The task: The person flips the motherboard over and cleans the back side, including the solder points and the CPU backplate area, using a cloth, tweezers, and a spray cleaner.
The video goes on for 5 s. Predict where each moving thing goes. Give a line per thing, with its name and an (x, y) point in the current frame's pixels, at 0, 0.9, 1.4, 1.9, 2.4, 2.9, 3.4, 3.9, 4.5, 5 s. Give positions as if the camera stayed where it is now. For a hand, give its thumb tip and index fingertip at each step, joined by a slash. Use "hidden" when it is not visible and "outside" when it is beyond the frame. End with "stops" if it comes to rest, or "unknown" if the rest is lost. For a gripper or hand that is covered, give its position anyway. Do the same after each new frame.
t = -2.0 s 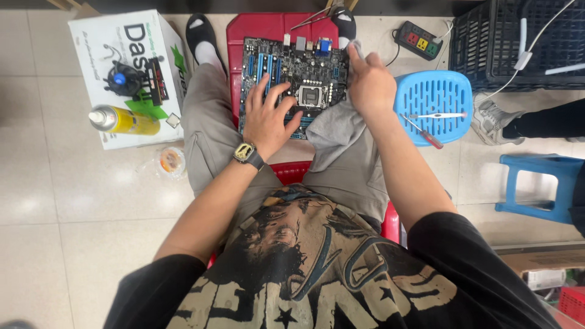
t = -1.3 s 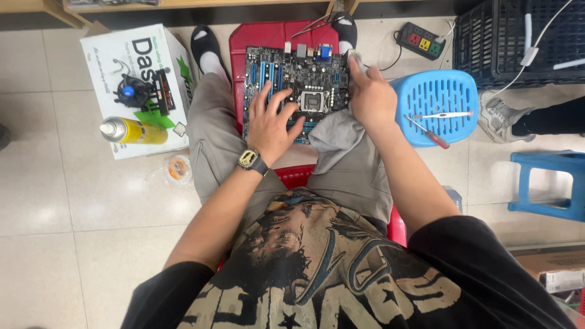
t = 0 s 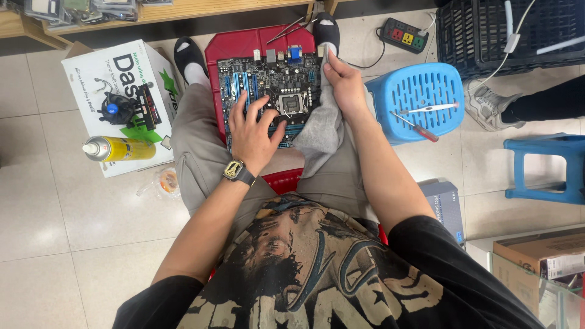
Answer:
black and blue motherboard: (271, 102) (268, 107) (270, 116) stops
left hand: (283, 121)/(276, 117) (293, 136)/(273, 121) (291, 149)/(275, 130) (296, 162)/(275, 127) (295, 159)/(274, 126) (297, 159)/(273, 114) (296, 158)/(277, 117) (298, 158)/(278, 119) (304, 75)/(305, 58) (304, 75)/(305, 52)
right hand: (325, 66)/(328, 51) (317, 63)/(321, 56) (323, 63)/(325, 53) (318, 81)/(322, 68) (320, 77)/(318, 63) (317, 70)/(312, 59) (318, 75)/(318, 62) (330, 65)/(324, 60) (317, 79)/(316, 58) (316, 74)/(315, 56)

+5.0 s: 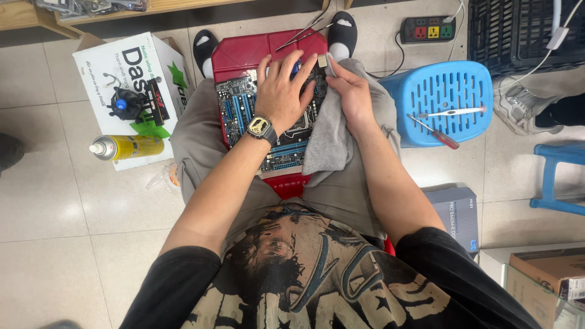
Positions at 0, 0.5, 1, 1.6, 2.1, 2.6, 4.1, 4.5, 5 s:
gray cloth: (330, 137) (329, 138) (329, 139) (328, 134) (430, 126) hidden (443, 92) stops
white toothbrush: (455, 111) (455, 111) (455, 111) (455, 111) (455, 111) (455, 111) (459, 113) (464, 125) (432, 139)
left hand: (313, 79)/(315, 55) (312, 80)/(314, 55) (313, 79)/(314, 54) (312, 79)/(315, 53) (320, 76)/(300, 37) (240, 151)/(222, 128) (212, 163)/(195, 149) (210, 164)/(192, 150) (109, 157)/(74, 160)
right hand: (327, 78)/(327, 57) (326, 80)/(326, 59) (327, 81)/(327, 60) (324, 80)/(323, 58) (481, 81)/(483, 53) unknown

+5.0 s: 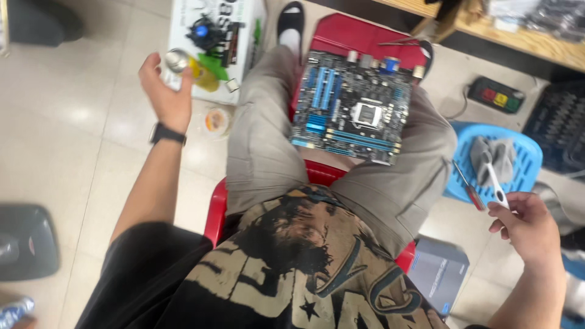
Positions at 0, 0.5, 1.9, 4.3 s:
white toothbrush: (496, 186) (435, 150) outside (545, 168)
yellow spray can: (193, 71) (192, 58) (545, 129) (213, 10)
left hand: (188, 70)/(159, 56) (203, 52)/(172, 37) (581, 149)/outside outside
right hand: (491, 207)/(502, 203) (446, 168)/(455, 165) (553, 183)/outside (510, 172)/(531, 154)

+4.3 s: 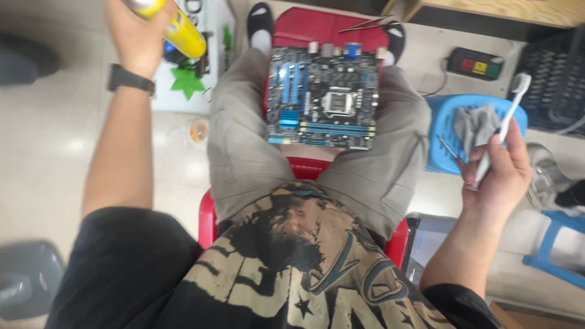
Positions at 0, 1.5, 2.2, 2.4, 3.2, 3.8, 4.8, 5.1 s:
black and blue motherboard: (324, 98) (329, 102) (329, 59) (323, 71) (320, 100) (325, 101) (309, 120) (304, 119)
white toothbrush: (503, 128) (428, 95) (400, 71) (397, 70) (417, 65) (369, 40) (376, 64) (367, 59)
yellow spray can: (172, 23) (164, 80) stops
left hand: (174, 12)/outside (390, 73)/(402, 56) outside (327, 1)/outside (344, 37)/(358, 11) (349, 36)/(365, 19) (359, 63)/(369, 57) (353, 59)/(367, 54)
right hand: (493, 138)/(512, 117) (429, 105)/(435, 89) (397, 87)/(403, 71) (394, 83)/(401, 67) (402, 99)/(420, 74) (384, 83)/(385, 52) (396, 104)/(385, 80) (391, 98)/(376, 72)

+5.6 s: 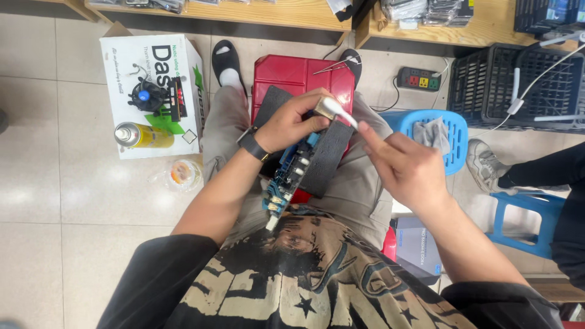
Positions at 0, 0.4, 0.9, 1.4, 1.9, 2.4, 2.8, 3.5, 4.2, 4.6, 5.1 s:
black and blue motherboard: (294, 164) (300, 166) (302, 170) (305, 172) (305, 173) (305, 171) (311, 174) (310, 174) (344, 163) (334, 153) (334, 149)
white toothbrush: (348, 119) (348, 128) (361, 125) (346, 129) (352, 137) (359, 127) (363, 134) (356, 137) (379, 143) (367, 134) (382, 119)
left hand: (333, 121)/(340, 113) (341, 123)/(349, 114) (342, 127)/(350, 114) (348, 126)/(357, 115) (344, 129)/(352, 116) (347, 129)/(352, 115) (354, 132)/(360, 118) (347, 131)/(354, 114) (360, 127)/(355, 108) (350, 110)/(341, 92) (341, 103)/(329, 85)
right hand: (369, 147)/(357, 130) (375, 155)/(362, 138) (379, 158)/(370, 140) (368, 159)/(358, 142) (369, 169)/(357, 151) (373, 163)/(366, 143) (383, 165)/(375, 147) (381, 168)/(378, 152) (381, 171)/(386, 152) (372, 163)/(372, 145) (382, 150)/(386, 129)

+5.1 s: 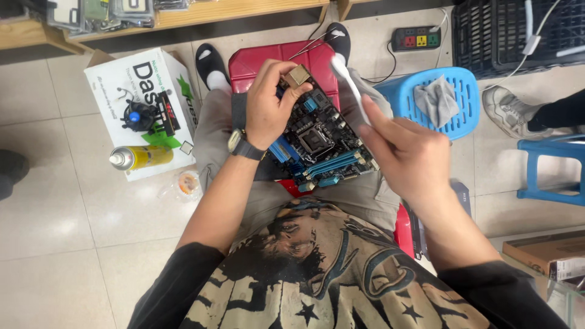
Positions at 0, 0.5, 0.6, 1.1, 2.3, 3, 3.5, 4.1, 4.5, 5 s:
black and blue motherboard: (315, 135) (312, 137) (314, 135) (298, 110) (264, 116) (267, 131) (286, 146) (255, 156) (261, 163) (288, 162)
white toothbrush: (356, 93) (324, 91) (331, 96) (389, 73) (344, 100) (337, 104) (308, 132) (357, 101) (343, 118) (327, 105)
left hand: (311, 85)/(297, 68) (313, 84)/(299, 67) (311, 83)/(297, 66) (269, 55)/(253, 42) (209, 120)/(194, 79) (238, 123)/(209, 88) (280, 148)/(253, 106) (221, 145)/(190, 105) (235, 127)/(211, 97) (238, 87)/(267, 105)
right hand: (363, 127)/(363, 104) (343, 124)/(332, 104) (349, 127)/(339, 107) (387, 110)/(398, 83) (338, 122)/(341, 100) (337, 125)/(335, 103) (324, 147)/(320, 130) (365, 134)/(363, 111) (353, 141)/(348, 119) (342, 130)/(338, 109)

